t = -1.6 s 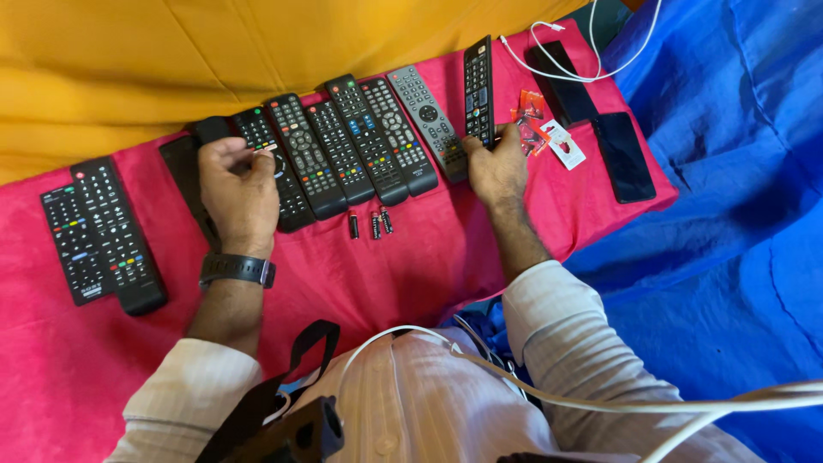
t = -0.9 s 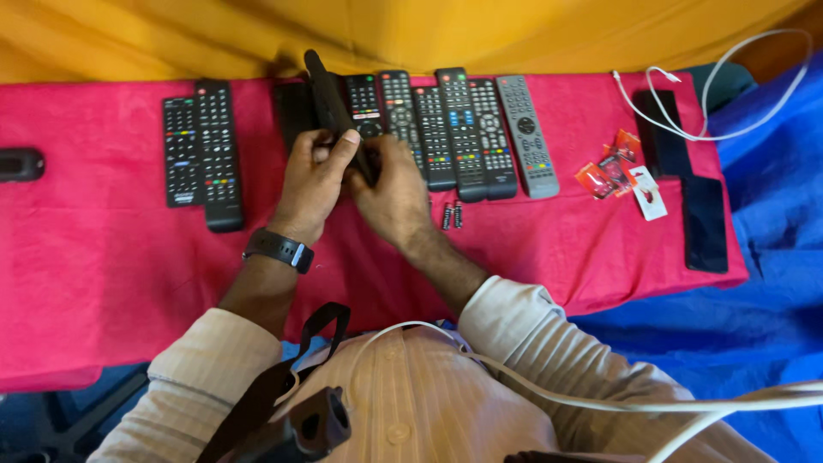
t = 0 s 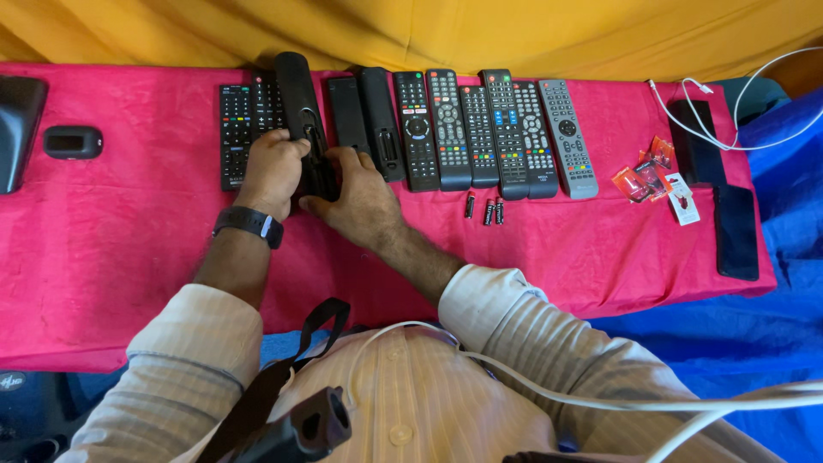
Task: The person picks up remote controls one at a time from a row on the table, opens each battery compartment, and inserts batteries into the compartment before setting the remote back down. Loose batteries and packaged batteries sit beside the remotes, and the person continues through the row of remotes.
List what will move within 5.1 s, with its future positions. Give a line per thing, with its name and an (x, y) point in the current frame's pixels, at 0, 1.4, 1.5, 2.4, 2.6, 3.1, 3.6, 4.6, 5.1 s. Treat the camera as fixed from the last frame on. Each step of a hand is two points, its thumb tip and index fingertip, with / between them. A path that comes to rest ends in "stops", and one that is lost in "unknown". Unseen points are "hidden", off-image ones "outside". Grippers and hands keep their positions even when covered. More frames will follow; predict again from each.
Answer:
black remote with blue centre buttons: (305, 125) (363, 126) stops
dark grey remote with grey buttons: (447, 129) (447, 129) (447, 129) (447, 129) (447, 129) (447, 129) (443, 103) (462, 49) (443, 40)
small black battery: hidden hidden hidden hidden hidden hidden hidden (490, 109) (472, 85)
left hand: (308, 140)/(314, 138) (357, 154)/(333, 131) (365, 148)/(343, 124) (434, 149)/(434, 132) (436, 146)/(433, 131) (435, 153)/(430, 131) (432, 155)/(425, 127) (488, 85)/(501, 77) (453, 69)/(481, 37)
right hand: (304, 207)/(332, 154) (401, 175)/(412, 157) (409, 179)/(420, 159) (457, 173)/(464, 147) (462, 172)/(470, 146) (454, 175)/(463, 137) (451, 165)/(468, 129) (486, 124)/(489, 100) (472, 99)/(490, 74)

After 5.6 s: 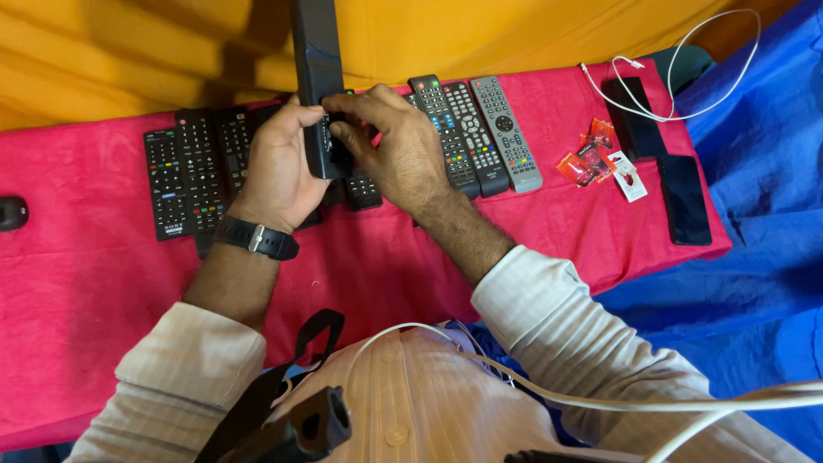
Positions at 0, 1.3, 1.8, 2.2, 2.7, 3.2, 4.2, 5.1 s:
dark grey remote with grey buttons: (321, 77) (376, 118) (292, 121) (335, 106) (415, 92) (421, 90) (414, 117) (352, 145)
small black battery: (327, 134) (415, 138) (417, 163) (433, 171) (458, 182) (487, 195) (487, 195) hidden
left hand: (315, 108)/(332, 84) (366, 135)/(373, 134) (285, 146)/(306, 150) (324, 126)/(353, 130) (424, 137)/(423, 118) (427, 138)/(425, 119) (390, 145)/(388, 134) (301, 187)/(296, 176)
right hand: (334, 131)/(332, 104) (420, 138)/(424, 126) (431, 160)/(439, 161) (416, 201)/(434, 202) (423, 159)/(446, 156) (429, 159)/(450, 152) (396, 165)/(405, 149) (335, 183)/(354, 169)

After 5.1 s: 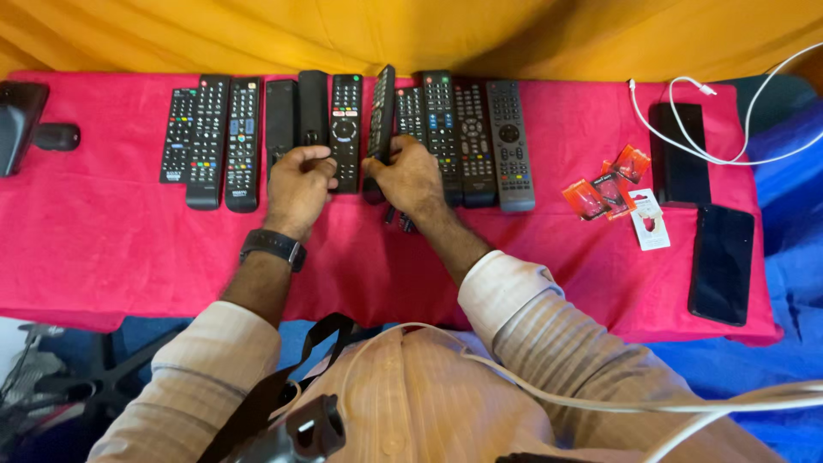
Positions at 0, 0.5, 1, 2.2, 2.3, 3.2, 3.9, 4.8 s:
dark grey remote with grey buttons: (379, 131) (370, 109) (391, 111) stops
black remote with round pad and white app buttons: (345, 131) (345, 131) (345, 131) (381, 91) (374, 92) (356, 67) (360, 100) (358, 101)
small black battery: hidden hidden hidden (354, 142) (346, 145) hidden hidden (429, 160)
left hand: (330, 163)/(329, 151) (268, 140)/(260, 126) (334, 150)/(325, 131) (359, 104)/(381, 120) (359, 99)/(388, 121) (354, 78)/(373, 90) (374, 120)/(374, 118) (373, 121)/(371, 111)
right hand: (365, 165)/(388, 153) (380, 138)/(403, 121) (357, 174)/(375, 136) (395, 155)/(391, 137) (389, 159)/(386, 139) (367, 156)/(363, 137) (376, 160)/(382, 146) (437, 178)/(444, 178)

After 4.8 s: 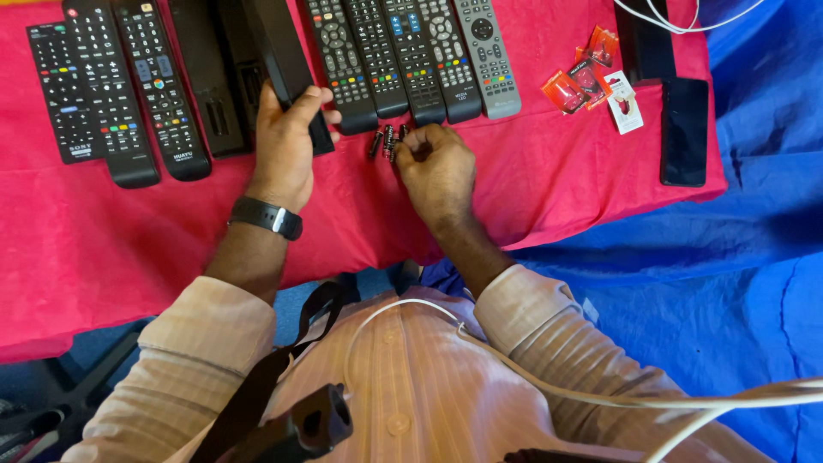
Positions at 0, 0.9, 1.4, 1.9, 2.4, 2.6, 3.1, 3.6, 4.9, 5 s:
black remote with round pad and white app buttons: (289, 67) (221, 92) (196, 79) (285, 68) (308, 85) (310, 89) (304, 92) (285, 68) stops
small black battery: (404, 136) (419, 172) stops
left hand: (314, 89)/(308, 77) (236, 102)/(251, 96) (171, 86)/(221, 78) (280, 106)/(286, 77) (307, 109)/(293, 93) (300, 110)/(292, 99) (287, 115)/(266, 97) (210, 113)/(187, 94) (306, 98)/(294, 81) (339, 97)/(325, 75)
right hand: (401, 145)/(410, 144) (289, 138)/(294, 141) (253, 153)/(266, 135) (313, 131)/(308, 123) (330, 131)/(328, 129) (335, 129)/(335, 127) (333, 144)/(349, 121) (273, 151)/(277, 133) (334, 145)/(342, 119) (360, 145)/(367, 118)

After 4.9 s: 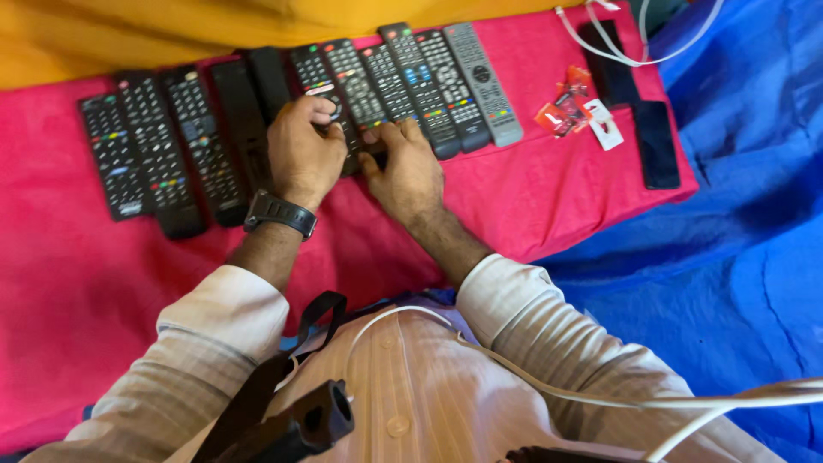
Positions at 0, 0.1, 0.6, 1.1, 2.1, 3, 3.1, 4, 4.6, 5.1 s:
slim black remote with rounded back: (392, 93) (392, 93) (392, 93) (392, 93) (401, 112) (435, 40) (435, 38) (438, 61) (434, 65) (440, 70)
left hand: (337, 124)/(329, 110) (364, 123)/(353, 106) (398, 92)/(380, 50) (391, 77)/(373, 44) (375, 36)/(368, 25) (414, 53)/(423, 60) (411, 50)/(421, 58) (407, 53)/(421, 78) (408, 53)/(420, 77) (413, 53)/(424, 82)
right hand: (365, 160)/(372, 138) (386, 161)/(392, 137) (394, 179)/(395, 135) (398, 171)/(395, 136) (390, 145)/(412, 112) (409, 105)/(432, 74) (407, 110)/(431, 71) (425, 75)/(428, 87) (424, 82)/(426, 89) (424, 88)/(428, 90)

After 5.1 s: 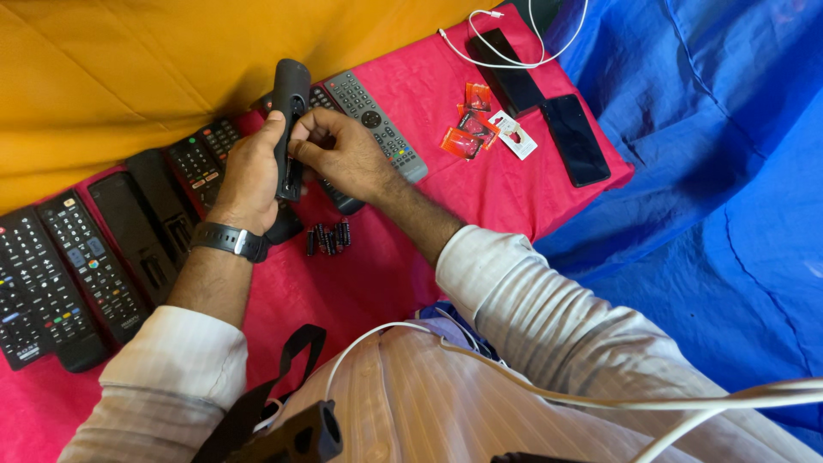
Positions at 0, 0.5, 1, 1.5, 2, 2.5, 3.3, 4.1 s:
slim black remote with rounded back: (289, 129) (252, 105) (206, 127) (227, 124) (250, 136) (259, 139) (264, 156) (207, 61)
small black battery: hidden (269, 162) (234, 175) (252, 175) (269, 174) (284, 174) (356, 207) (339, 199)
left hand: (273, 112)/(299, 136) (222, 113)/(270, 117) (172, 122)/(208, 115) (209, 119)/(230, 122) (227, 130)/(256, 139) (241, 135)/(267, 136) (244, 163)/(273, 155) (198, 70)/(211, 50)
right hand: (292, 145)/(299, 145) (305, 123)/(302, 123) (235, 166)/(237, 148) (247, 168)/(240, 151) (263, 166)/(265, 158) (276, 160)/(288, 150) (351, 196)/(356, 195) (242, 123)/(255, 98)

